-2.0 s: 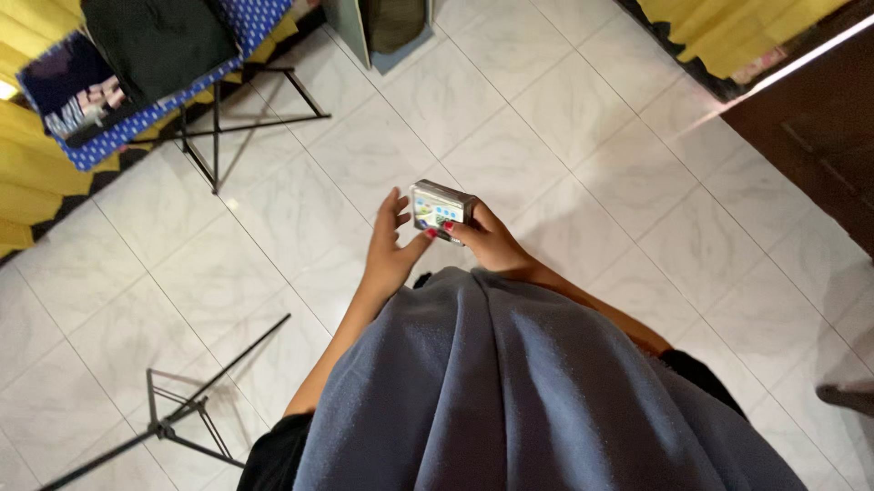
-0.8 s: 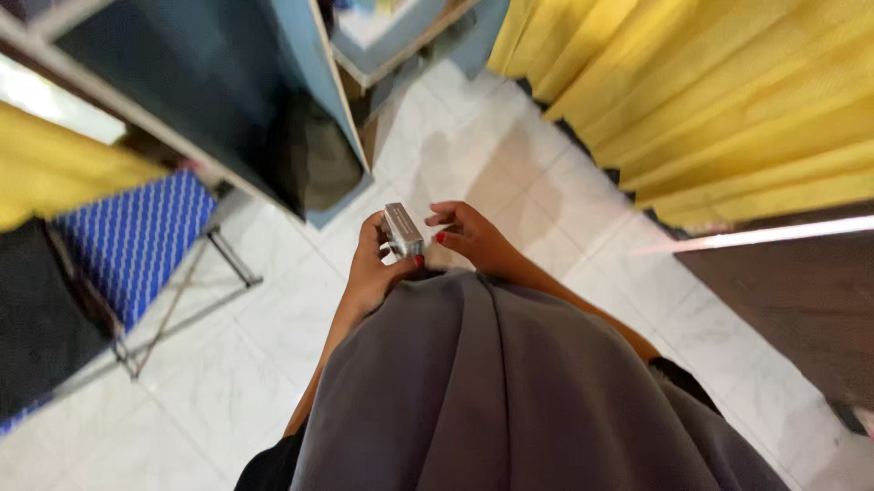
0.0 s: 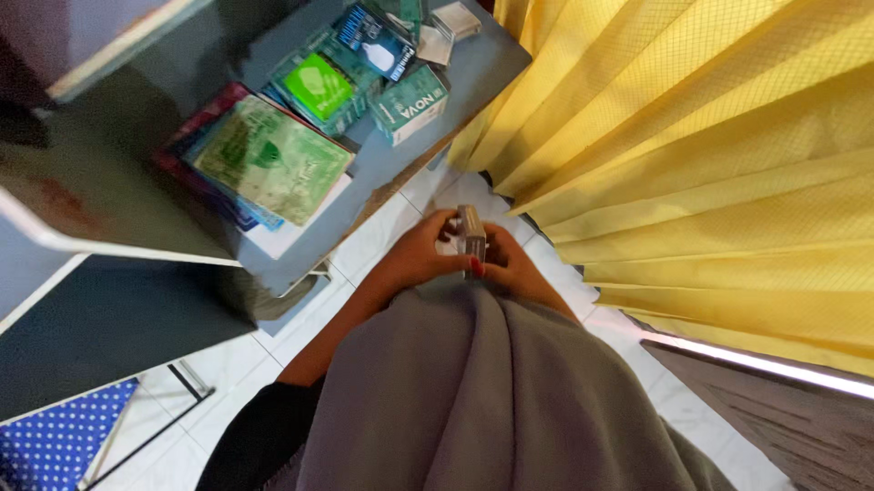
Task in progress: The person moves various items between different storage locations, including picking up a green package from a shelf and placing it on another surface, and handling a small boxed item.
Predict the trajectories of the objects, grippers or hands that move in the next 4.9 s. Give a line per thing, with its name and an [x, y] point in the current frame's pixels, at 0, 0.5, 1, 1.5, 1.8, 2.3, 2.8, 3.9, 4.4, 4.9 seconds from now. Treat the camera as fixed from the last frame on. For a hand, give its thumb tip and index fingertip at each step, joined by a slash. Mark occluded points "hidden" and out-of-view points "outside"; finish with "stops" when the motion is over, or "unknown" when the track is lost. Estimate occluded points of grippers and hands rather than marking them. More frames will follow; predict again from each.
small boxed digital timer with white back: [470, 239] [484, 134] [472, 68] [469, 59] [467, 58] [467, 58] hidden hidden hidden hidden
left hand: [475, 268]/[462, 215] [486, 144]/[469, 116] [428, 60]/[410, 36] [433, 159]/[396, 148] [463, 211]/[417, 213] [480, 439]/[446, 468] outside outside outside outside
right hand: [476, 265]/[471, 227] [492, 151]/[489, 128] [463, 93]/[482, 54] [470, 100]/[469, 65] [473, 176]/[457, 159] [455, 356]/[434, 354] outside outside outside outside

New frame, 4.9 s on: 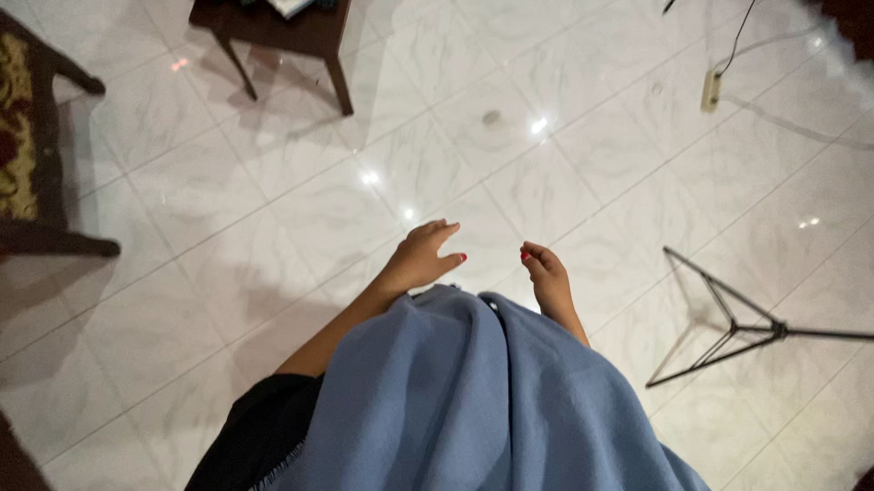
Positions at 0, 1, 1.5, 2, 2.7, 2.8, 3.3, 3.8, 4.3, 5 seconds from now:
left hand: [462, 254]/[455, 219] outside outside outside outside outside outside outside outside outside
right hand: [526, 256]/[522, 244] outside outside outside outside outside outside outside outside outside

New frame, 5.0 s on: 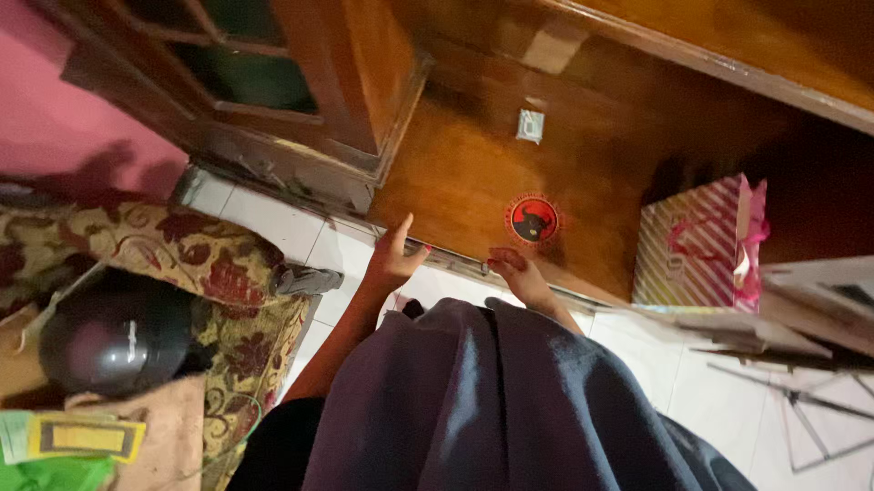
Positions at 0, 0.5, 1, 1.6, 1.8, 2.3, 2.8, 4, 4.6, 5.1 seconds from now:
small silver boxed digital timer: [530, 125] [530, 125] [530, 125] [520, 175] [513, 202] [509, 219] [489, 218] [506, 348] outside outside
left hand: [428, 252]/[411, 218] [444, 227]/[431, 200] [454, 205]/[444, 183] [440, 225]/[435, 212] [453, 227]/[445, 217] [451, 258]/[443, 249] [450, 250]/[439, 243] [503, 341]/[527, 330] outside outside
right hand: [497, 263]/[494, 255] [508, 235]/[508, 230] [506, 167]/[536, 153] [496, 201]/[517, 177] [499, 232]/[511, 202] [509, 224]/[511, 204] [477, 223]/[475, 212] [506, 356]/[515, 339] outside outside

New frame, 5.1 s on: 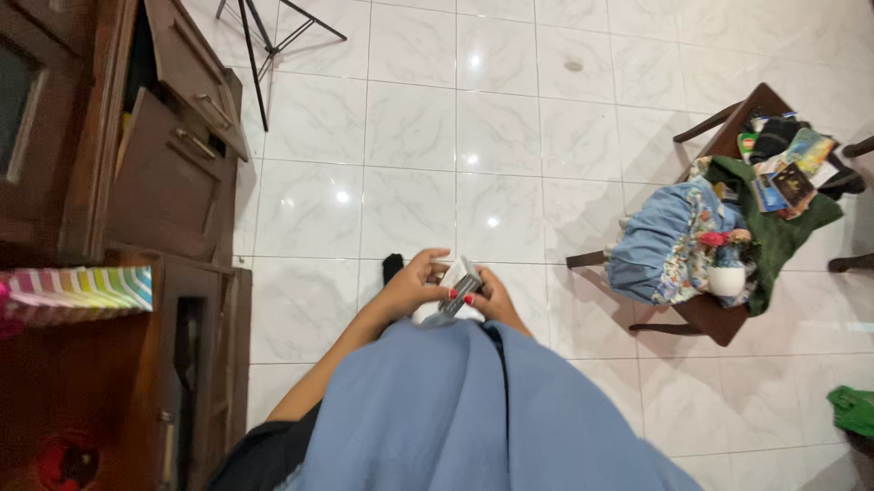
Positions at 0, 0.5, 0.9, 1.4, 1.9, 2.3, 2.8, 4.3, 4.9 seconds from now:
small silver boxed digital timer: [459, 286] [513, 108] [629, 41] outside outside outside outside outside outside
left hand: [452, 293]/[449, 250] [503, 117]/[510, 82] [617, 48]/[627, 25] outside outside outside outside outside outside
right hand: [465, 294]/[464, 265] [519, 121]/[520, 105] [624, 62]/[628, 48] outside outside outside outside outside outside

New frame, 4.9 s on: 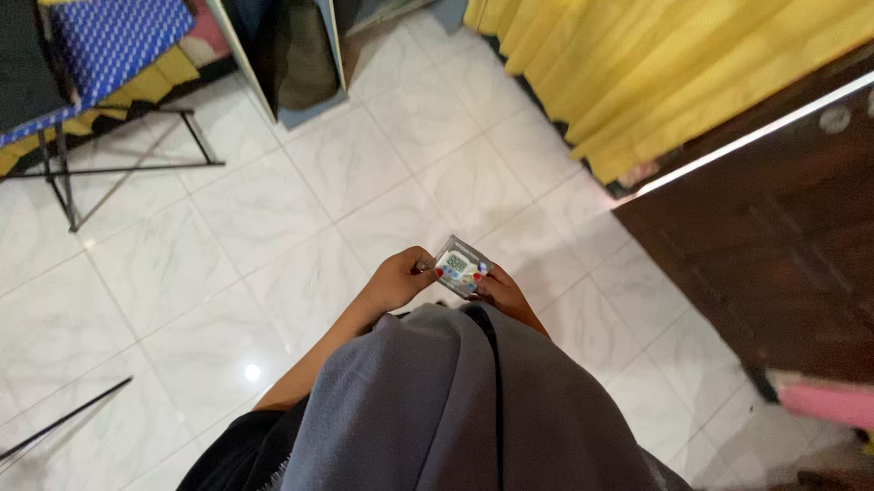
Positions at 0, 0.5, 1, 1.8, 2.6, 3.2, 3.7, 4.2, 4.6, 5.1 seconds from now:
small silver boxed digital timer: [462, 267] [449, 100] outside outside outside outside outside hidden hidden hidden
left hand: [438, 269]/[429, 265] [423, 102]/[424, 103] outside outside outside outside outside [545, 46]/[540, 75] [492, 88]/[487, 121] [462, 188]/[469, 223]
right hand: [479, 275]/[472, 265] [464, 120]/[460, 118] outside outside outside outside outside [479, 19]/[469, 35] [400, 68]/[394, 86] [384, 178]/[379, 194]

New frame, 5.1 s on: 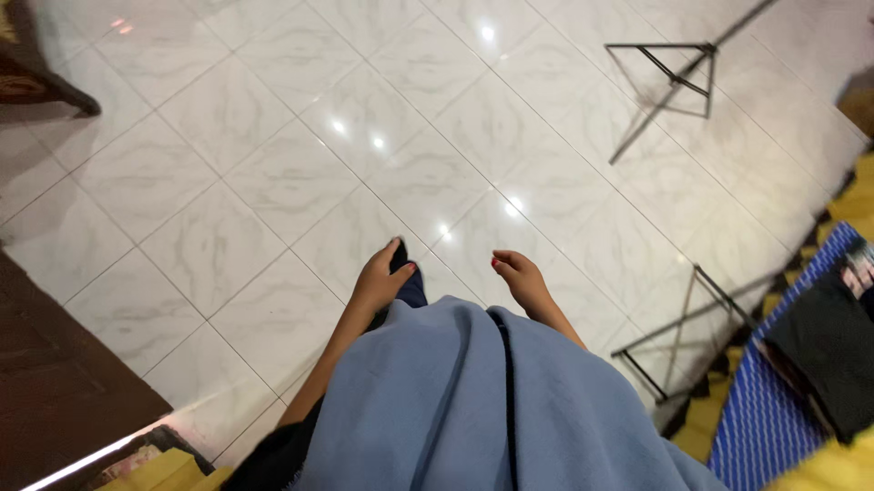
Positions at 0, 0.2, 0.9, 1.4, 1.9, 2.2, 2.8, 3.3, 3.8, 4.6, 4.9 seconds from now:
left hand: [416, 269]/[399, 241] [362, 209]/[345, 193] outside outside outside outside outside outside outside outside outside
right hand: [496, 264]/[495, 255] [446, 178]/[447, 170] outside/[478, 8] outside outside outside outside outside outside outside outside

